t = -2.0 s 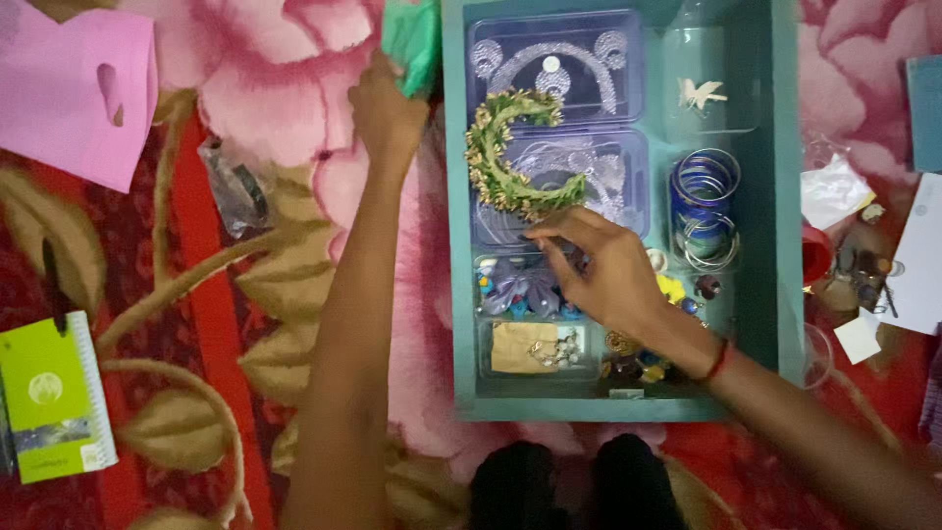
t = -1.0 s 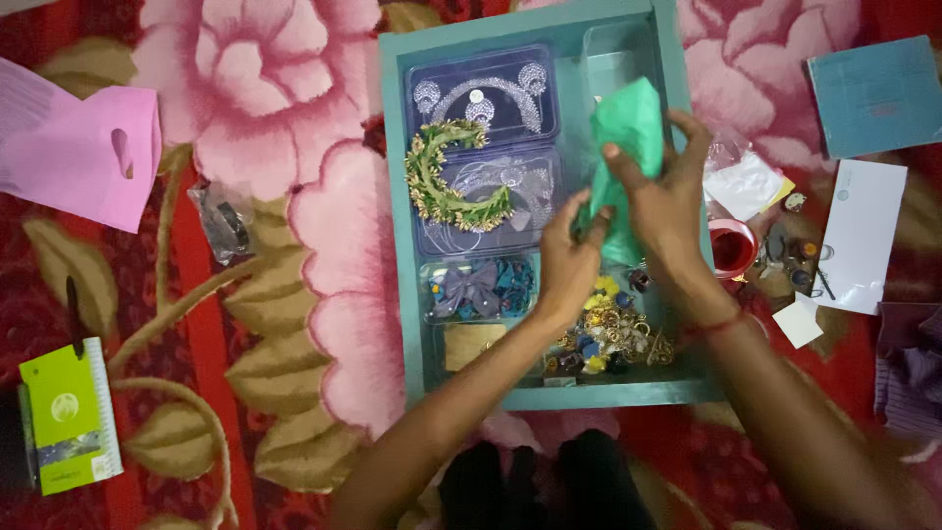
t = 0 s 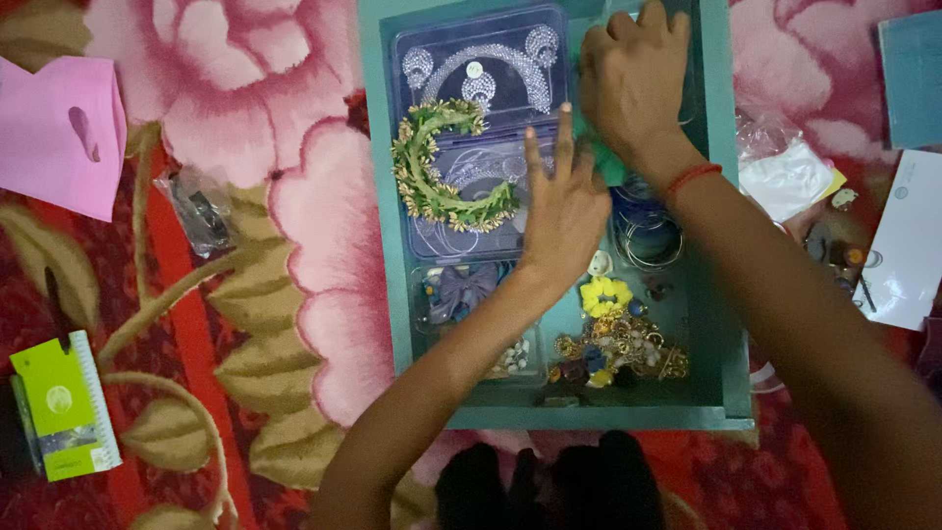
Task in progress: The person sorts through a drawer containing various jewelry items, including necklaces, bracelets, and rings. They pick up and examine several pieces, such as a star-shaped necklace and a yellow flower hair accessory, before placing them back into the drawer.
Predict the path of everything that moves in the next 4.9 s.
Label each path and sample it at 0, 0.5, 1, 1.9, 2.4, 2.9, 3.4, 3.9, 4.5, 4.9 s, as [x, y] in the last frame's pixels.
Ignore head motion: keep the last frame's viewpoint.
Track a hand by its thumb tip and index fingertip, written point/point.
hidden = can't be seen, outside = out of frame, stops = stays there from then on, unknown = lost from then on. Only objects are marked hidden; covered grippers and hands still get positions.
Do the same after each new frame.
green plastic bag: [601, 125] [595, 74] [602, 96] [571, 145] stops
small blue hair clip: [593, 358] [593, 358] [593, 358] [593, 358] [525, 319] [455, 279] [430, 289] [430, 289] [430, 289] hidden
small mauve hair clip: [658, 289] [658, 289] [658, 289] hidden hidden [500, 294] [475, 306] [452, 319] stops
small mauve hair clip: [573, 370] [573, 370] [573, 370] hidden hidden hidden hidden hidden [556, 295] [522, 284]
small black hair clip: [626, 377] [626, 377] [626, 377] [626, 377] [626, 377] [626, 377] [626, 377] [629, 351] [635, 314] [588, 311]
left hand: [583, 199]/[579, 186] [593, 170]/[595, 146] [602, 187]/[593, 140] [597, 274]/[620, 263] [584, 359]/[588, 342] [463, 295]/[463, 269] [520, 338]/[534, 308] [565, 366]/[563, 367] [552, 314]/[534, 297] [519, 312]/[510, 263]
right hand: [596, 53]/[597, 51] [615, 96]/[600, 63] [597, 77]/[606, 63] [654, 280]/[647, 266] [662, 309]/[643, 279] [513, 279]/[496, 271] [580, 330]/[573, 326] [656, 367]/[649, 342] [642, 329]/[639, 300] [592, 329]/[584, 295]

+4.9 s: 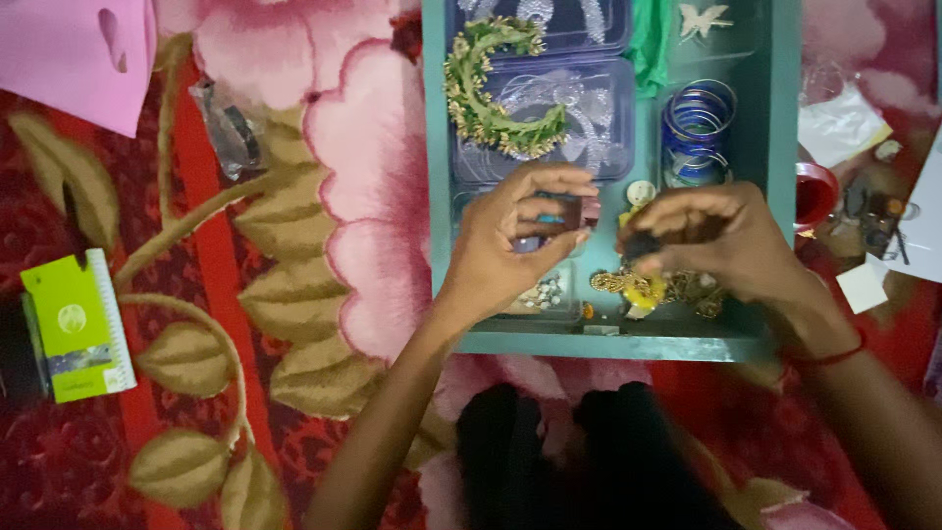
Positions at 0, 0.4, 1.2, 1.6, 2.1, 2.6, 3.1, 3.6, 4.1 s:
yellow ruffled scrunchie: [629, 222] [629, 222] [629, 222] [629, 222] [647, 233] [729, 215] [573, 190] [634, 208] [540, 213]
yellow beaded hair tie: [645, 287] [645, 287] [645, 287] [659, 294] [648, 288] [626, 230] [519, 209] [571, 231] [498, 221]
small mauve hair clip: [583, 211] [482, 204] [490, 210] [490, 210] [490, 210] [490, 210] hidden hidden hidden
small black hair clip: [639, 244] [513, 201] [501, 237] [501, 237] [501, 237] [501, 237] hidden hidden hidden
left hand: [580, 239]/[579, 186] [490, 222]/[487, 184] [600, 295]/[606, 288] [644, 300]/[623, 296] [636, 295]/[634, 271] [636, 239]/[652, 215] [524, 210]/[532, 174] [585, 228]/[591, 198] [495, 222]/[506, 196]
right hand: [646, 261]/[641, 227] [528, 217]/[520, 193] [678, 286]/[665, 272] [749, 291]/[727, 280] [666, 254]/[652, 209] [730, 205]/[721, 192] [577, 204]/[563, 168] [620, 232]/[611, 208] [561, 211]/[552, 190]

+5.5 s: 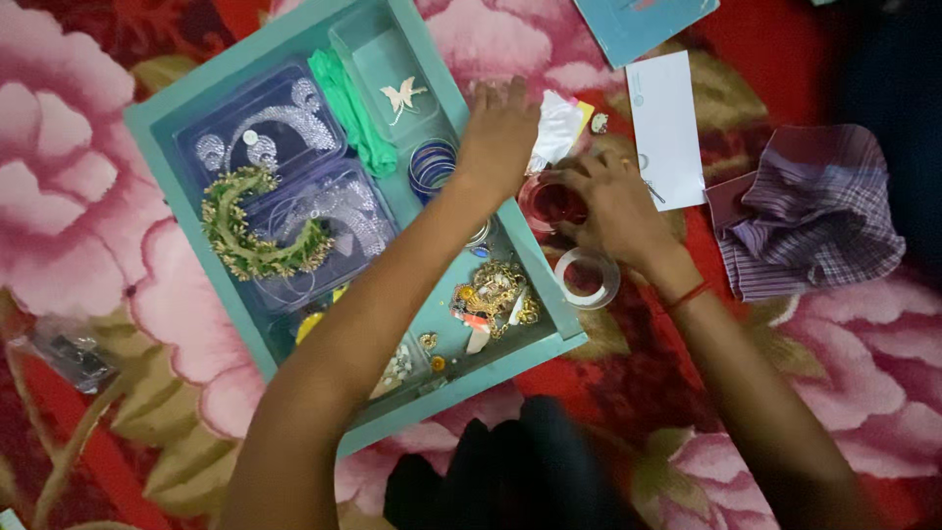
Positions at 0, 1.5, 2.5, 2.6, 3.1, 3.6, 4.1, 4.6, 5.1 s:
red tape roll: [553, 200] [630, 126] [651, 73] [633, 78] [575, 63] stops
small pearl hair clip: hidden [591, 123] [505, 158] [502, 158] [484, 173] [343, 273] [313, 287] hidden hidden
white butterfly hair clip: [402, 97] [402, 97] [402, 97] [402, 97] [402, 97] [402, 97] [364, 170] [328, 241] [292, 309]
left hand: [514, 141]/[525, 104] [589, 124]/[590, 114] [490, 170]/[505, 152] [487, 169]/[501, 149] [469, 191]/[481, 161] [333, 269]/[342, 257] [293, 293]/[301, 281] [260, 299]/[267, 288] [299, 332]/[305, 319]
right hand: [563, 230]/[550, 177] [585, 136]/[606, 109] [678, 58]/[638, 82] [670, 65]/[634, 79] [552, 141]/[550, 116] [347, 281]/[342, 265] [433, 47]/[441, 41] [345, 104]/[347, 103] [329, 313]/[302, 301]

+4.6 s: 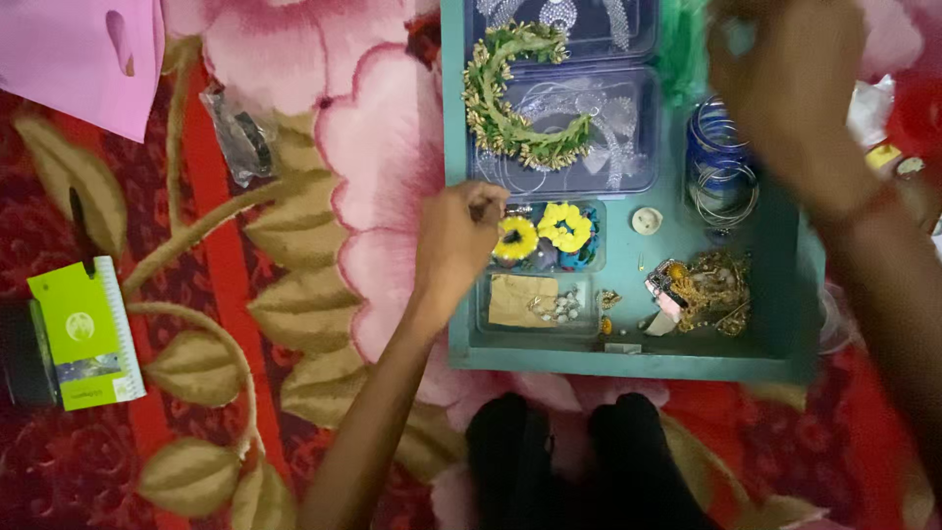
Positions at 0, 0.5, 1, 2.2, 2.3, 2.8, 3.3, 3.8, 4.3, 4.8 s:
white butterfly hair clip: [618, 175] [541, 233] hidden [585, 252] stops
pink tube: [926, 181] [926, 181] [926, 181] [926, 181] [926, 181] [926, 181] [885, 182] [840, 184] [566, 225] [554, 230]
left hand: [495, 203]/[504, 195] [502, 254]/[509, 243] [531, 245]/[541, 218] [820, 204]/[851, 151] [781, 202]/[805, 157] [668, 207]/[680, 185] [848, 185]/[871, 157] [821, 213]/[863, 163] [570, 237]/[587, 213] [526, 237]/[538, 210]
right hand: [724, 42]/[728, 43] [573, 254]/[553, 229] [588, 260]/[568, 226] [880, 184]/[880, 171] [805, 201]/[803, 183] [681, 220]/[675, 205] [874, 188]/[866, 177] [902, 193]/[912, 157] [618, 229]/[605, 234] [592, 244]/[596, 228]

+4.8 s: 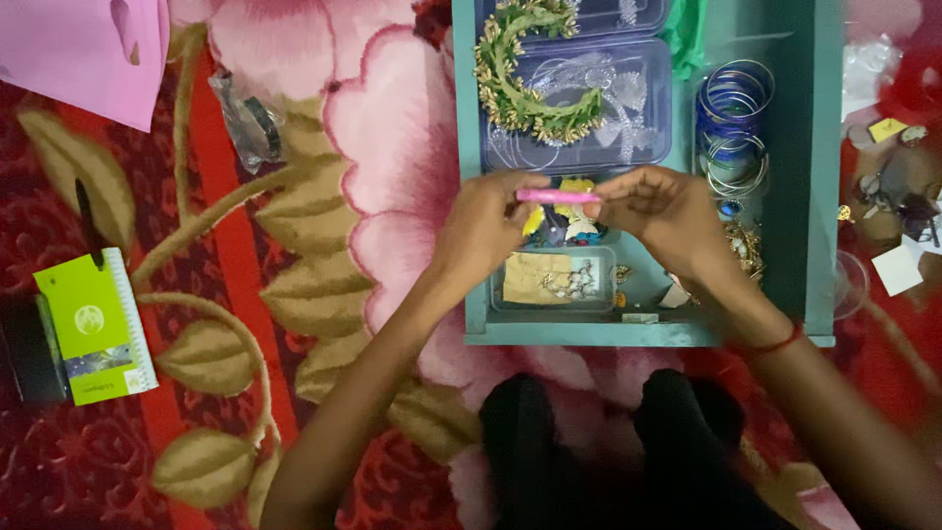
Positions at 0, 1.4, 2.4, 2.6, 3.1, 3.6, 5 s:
pink tube: [558, 196] hidden [567, 259] stops
white bead bracelet: hidden hidden [787, 232] [823, 208] [645, 278] [549, 291] hidden
gold chain jewelry: hidden [703, 269] [703, 269] [703, 269] [703, 269] [703, 269] [772, 183]
left hand: [529, 205]/[541, 178] [630, 274]/[637, 274] [723, 242]/[778, 189] [731, 231]/[739, 206] [589, 293]/[589, 303] [524, 283]/[527, 272] [760, 194]/[732, 206]
right hand: [595, 209]/[598, 194] [740, 279]/[766, 271] [786, 250]/[790, 230] [795, 204]/[784, 198] [670, 256]/[646, 237] [576, 300]/[548, 278] [727, 266]/[716, 243]

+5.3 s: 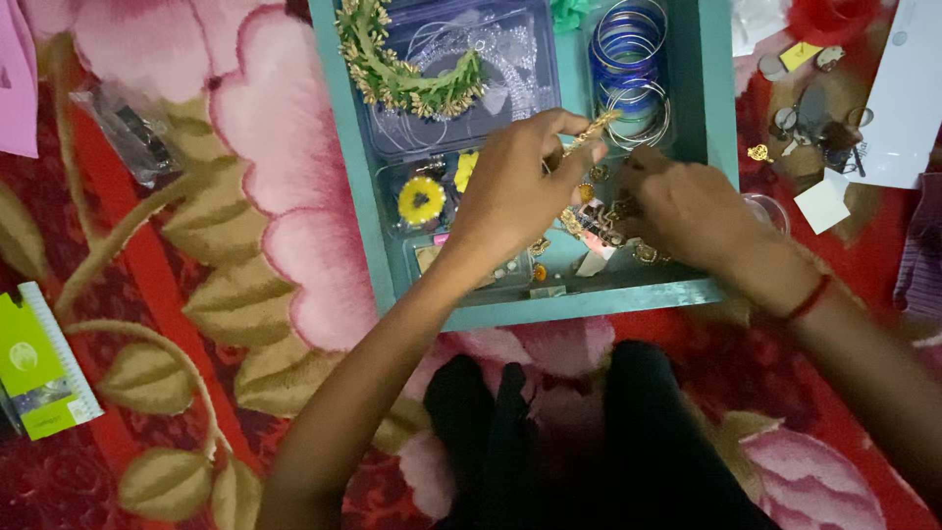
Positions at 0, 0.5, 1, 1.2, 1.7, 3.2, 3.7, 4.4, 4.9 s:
gold chain jewelry: [589, 134] [556, 156] [525, 170] [525, 177] [531, 175] [519, 192] [554, 188] [362, 182] [327, 192]
gold star-shaped necklace: [621, 211] [678, 181] [598, 157] [573, 158] [597, 159] [543, 113] [566, 121] [317, 84] [253, 117]
orange card of black hairpins: [593, 233] [593, 233] [593, 233] [593, 233] [593, 233] [595, 233] [598, 224] [596, 179] [535, 189]
left hand: [601, 149]/[591, 129] [540, 146]/[584, 118] [594, 198]/[613, 124] [601, 182]/[612, 168] [606, 200]/[604, 153] [545, 141]/[542, 151] [565, 143]/[566, 158] [341, 111]/[374, 115] [285, 134]/[325, 128]
right hand: [621, 229]/[626, 191] [702, 191]/[702, 182] [640, 141]/[639, 128] [620, 153]/[626, 132] [637, 127]/[635, 114] [594, 238]/[615, 210] [607, 231]/[619, 213] [628, 186]/[603, 138] [566, 192]/[532, 149]

